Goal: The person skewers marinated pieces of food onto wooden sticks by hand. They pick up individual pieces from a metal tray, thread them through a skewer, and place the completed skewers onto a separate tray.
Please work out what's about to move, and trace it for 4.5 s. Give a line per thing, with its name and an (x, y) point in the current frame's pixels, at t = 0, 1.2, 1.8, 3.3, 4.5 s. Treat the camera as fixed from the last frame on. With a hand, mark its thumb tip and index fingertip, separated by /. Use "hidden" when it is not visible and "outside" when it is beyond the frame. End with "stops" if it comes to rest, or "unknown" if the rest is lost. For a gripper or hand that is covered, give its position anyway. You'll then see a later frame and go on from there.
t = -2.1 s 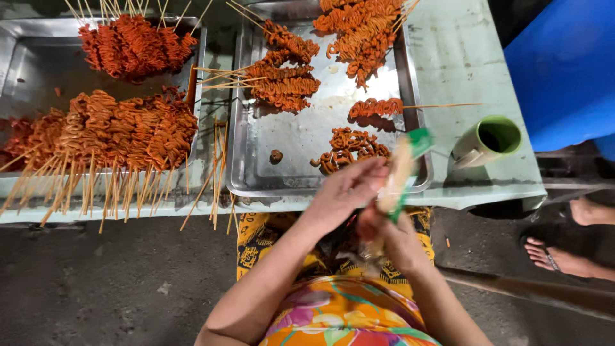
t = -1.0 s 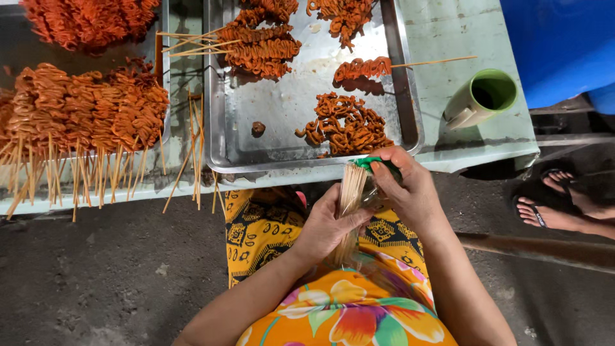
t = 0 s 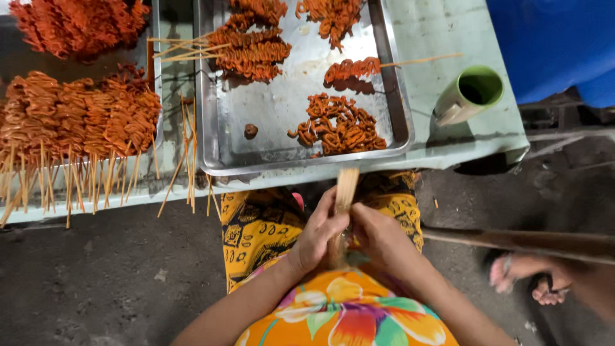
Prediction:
plastic pack of bamboo skewers: (341, 213) (359, 189) (559, 173) (515, 100) (445, 116)
green and white mug: (469, 95) (469, 95) (483, 98) (443, 36) (443, 36)
left hand: (347, 218)/(351, 190) (361, 194)/(369, 180) (475, 124)/(458, 114) (362, 148)/(360, 138) (324, 134)/(325, 126)
right hand: (356, 230)/(357, 217) (349, 225)/(345, 204) (501, 194)/(504, 188) (455, 146)/(486, 88) (431, 86)/(430, 87)

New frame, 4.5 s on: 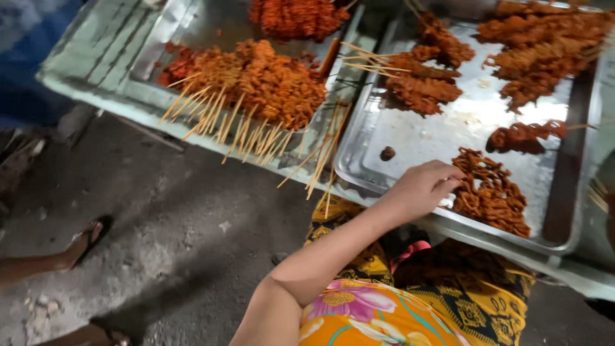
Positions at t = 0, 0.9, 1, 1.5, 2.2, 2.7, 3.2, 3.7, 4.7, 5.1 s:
single bamboo skewer: hidden (603, 155) (599, 152) (562, 139) (384, 98) (386, 99) (405, 107) (407, 109) (413, 110) (418, 111)
orange marinated intestine strip: hidden hidden hidden hidden hidden hidden (455, 183) (490, 178) (466, 181) (487, 181)
left hand: (456, 182)/(459, 174) (452, 180)/(455, 173) (449, 182)/(453, 174) (475, 184)/(482, 159) (381, 128)/(390, 124) (383, 133)/(392, 127) (393, 140)/(400, 134) (394, 142)/(401, 137) (398, 143)/(404, 138) (401, 142)/(407, 136)
right hand: (587, 186)/(585, 185) (612, 178)/outside (606, 168)/(613, 172) (541, 151)/(552, 148) (478, 183)/(475, 169) (524, 198)/(519, 184) (432, 188)/(447, 187) (503, 171)/(495, 168) (476, 188)/(473, 176) (486, 193)/(489, 176)

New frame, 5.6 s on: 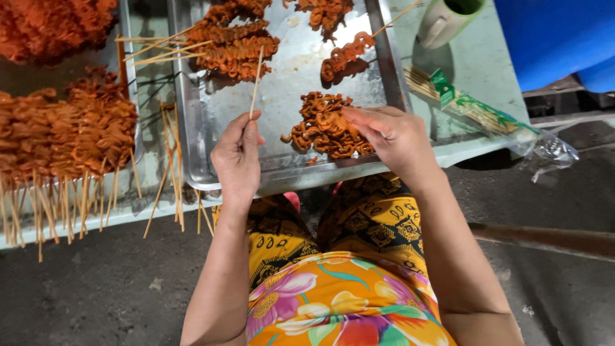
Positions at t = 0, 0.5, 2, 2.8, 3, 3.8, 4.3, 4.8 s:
single bamboo skewer: (256, 88) (318, 122) stops
orange marinated intestine strip: (350, 121) (360, 108) (351, 112) (347, 115) (346, 116) (341, 118) (337, 109) (342, 106)
left hand: (254, 124)/(256, 112) (290, 139)/(293, 123) (294, 146)/(300, 125) stops
right hand: (354, 126)/(350, 112) (362, 99)/(357, 91) (354, 96)/(349, 94) (350, 102)/(345, 95) (347, 103)/(344, 95) (344, 105)/(340, 101) (349, 101)/(346, 101) (358, 100)/(350, 88)

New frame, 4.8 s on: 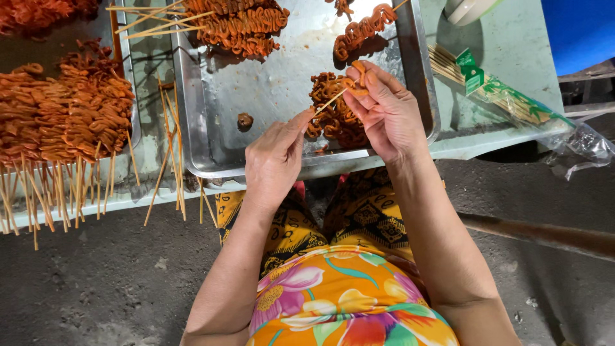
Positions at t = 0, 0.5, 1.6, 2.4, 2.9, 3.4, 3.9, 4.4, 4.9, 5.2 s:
orange marinated intestine strip: (356, 84) (357, 87) (349, 105) (352, 97) (352, 96) (350, 101) (349, 100) (342, 93) (346, 95) (347, 89)
right hand: (374, 77)/(365, 63) (371, 80)/(368, 70) (365, 100)/(347, 84) (372, 86)/(368, 80) (370, 89)/(368, 81) (369, 88)/(366, 83) (363, 90)/(360, 84) (370, 82)/(357, 79) (366, 83)/(360, 74) (368, 83)/(365, 72)

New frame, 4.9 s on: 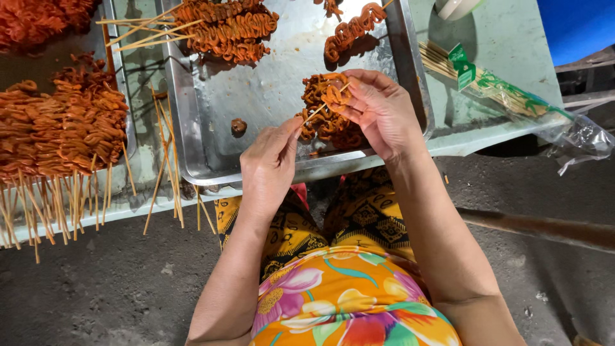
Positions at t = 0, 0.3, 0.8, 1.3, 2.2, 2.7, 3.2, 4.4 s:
right hand: (355, 81)/(350, 73) (358, 81)/(354, 70) (357, 83)/(354, 71) (350, 90)/(349, 79) (359, 79)/(354, 66) (360, 80)/(348, 73) (350, 78)/(336, 79) (352, 86)/(348, 80)

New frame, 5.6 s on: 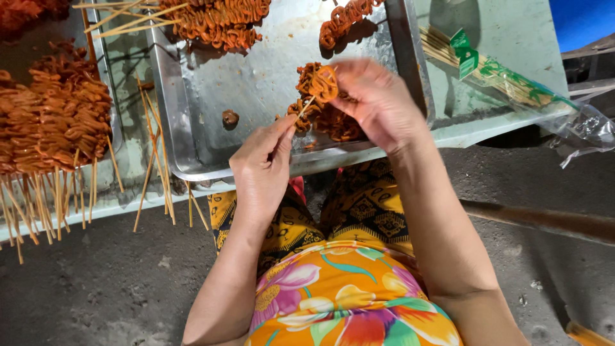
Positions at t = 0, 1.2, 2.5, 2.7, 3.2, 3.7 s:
single bamboo skewer: (308, 104) (324, 82) (255, 79) (255, 68) (256, 67) (264, 69)
orange marinated intestine strip: (324, 85) (314, 92) (256, 85) (255, 77) (255, 77) (263, 79)
orange marinated intestine strip: hidden hidden (320, 108) (322, 94) (345, 79) (336, 88)
left hand: (291, 128)/(290, 114) (299, 117)/(294, 110) (250, 118)/(252, 114) (250, 116)/(251, 110) (251, 113)/(251, 106) (256, 114)/(255, 106)
right hand: (347, 77)/(342, 70) (316, 101)/(309, 82) (314, 115)/(317, 103) (323, 107)/(326, 98) (352, 75)/(342, 70) (336, 95)/(332, 70)

